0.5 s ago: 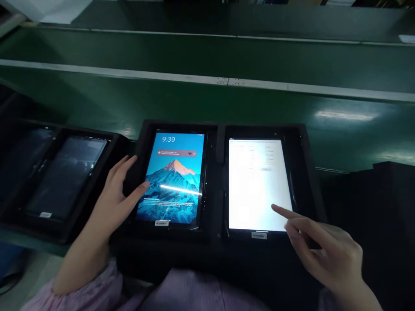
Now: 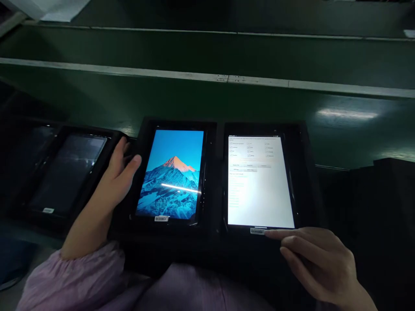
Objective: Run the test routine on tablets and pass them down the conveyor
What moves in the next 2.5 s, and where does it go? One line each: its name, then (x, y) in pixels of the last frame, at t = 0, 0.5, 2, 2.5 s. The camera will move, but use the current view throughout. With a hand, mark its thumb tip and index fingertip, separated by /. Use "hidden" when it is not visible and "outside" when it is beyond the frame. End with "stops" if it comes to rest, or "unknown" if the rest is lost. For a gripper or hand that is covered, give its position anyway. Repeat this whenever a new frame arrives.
left hand: (141, 147)/(119, 134) (156, 204)/(130, 164) (142, 202)/(121, 159) (143, 203)/(120, 158)
right hand: (286, 237)/(281, 251) (275, 218)/(267, 225) (246, 227)/(246, 243) (238, 225)/(241, 241)

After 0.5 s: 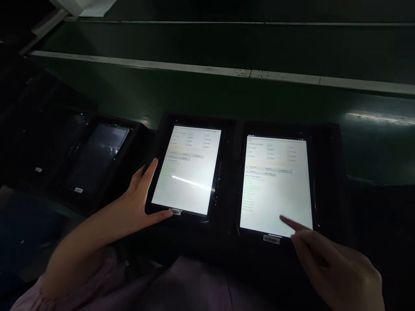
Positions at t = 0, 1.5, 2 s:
left hand: (170, 199)/(149, 158) (158, 196)/(141, 152) (159, 197)/(140, 151)
right hand: (297, 233)/(286, 239) (264, 238)/(262, 254) (256, 235)/(256, 252)

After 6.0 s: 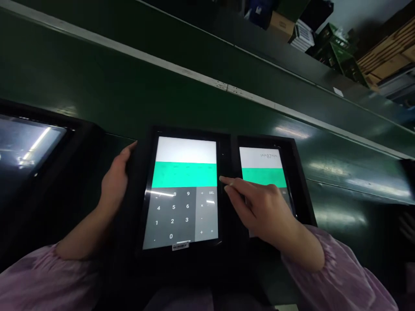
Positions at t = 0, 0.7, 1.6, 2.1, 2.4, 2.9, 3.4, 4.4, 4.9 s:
black foam tray with two tablets: hidden (229, 187) (230, 185) (233, 190) (233, 190) (236, 197) (229, 197) (239, 196) (240, 198)
right hand: (234, 183)/(223, 182) (209, 181)/(202, 184) (207, 181)/(199, 183) (206, 184)/(198, 180) (266, 166)/(256, 180) (322, 173)/(315, 174) (313, 195)/(302, 184) (292, 186)/(280, 199) (284, 175)/(274, 184)

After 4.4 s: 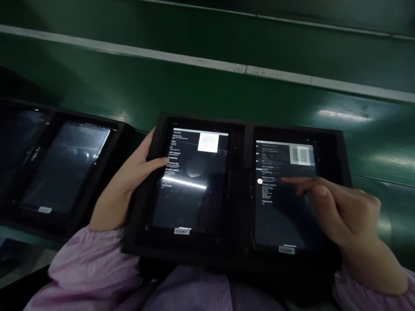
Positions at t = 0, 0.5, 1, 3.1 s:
black foam tray with two tablets: (243, 190) (242, 192) (242, 192) outside
left hand: (173, 158)/(163, 126) (172, 140)/(168, 115) (176, 135)/(166, 114) (272, 145)/(269, 147)
right hand: (310, 183)/(295, 198) (302, 168)/(290, 179) (309, 161)/(299, 180) outside

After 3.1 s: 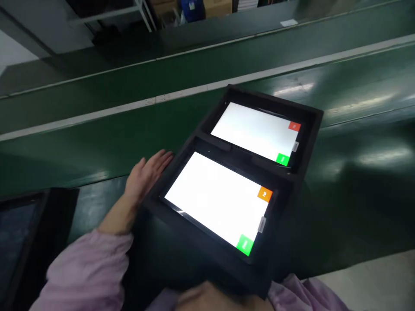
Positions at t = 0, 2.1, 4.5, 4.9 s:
black foam tray with two tablets: (239, 168) (311, 174) stops
black foam tray with two tablets: (23, 246) hidden (143, 211) (129, 209)
left hand: (148, 152)/(165, 152) (114, 229)/(134, 198) (70, 224)/(62, 202) (76, 216)/(61, 193)

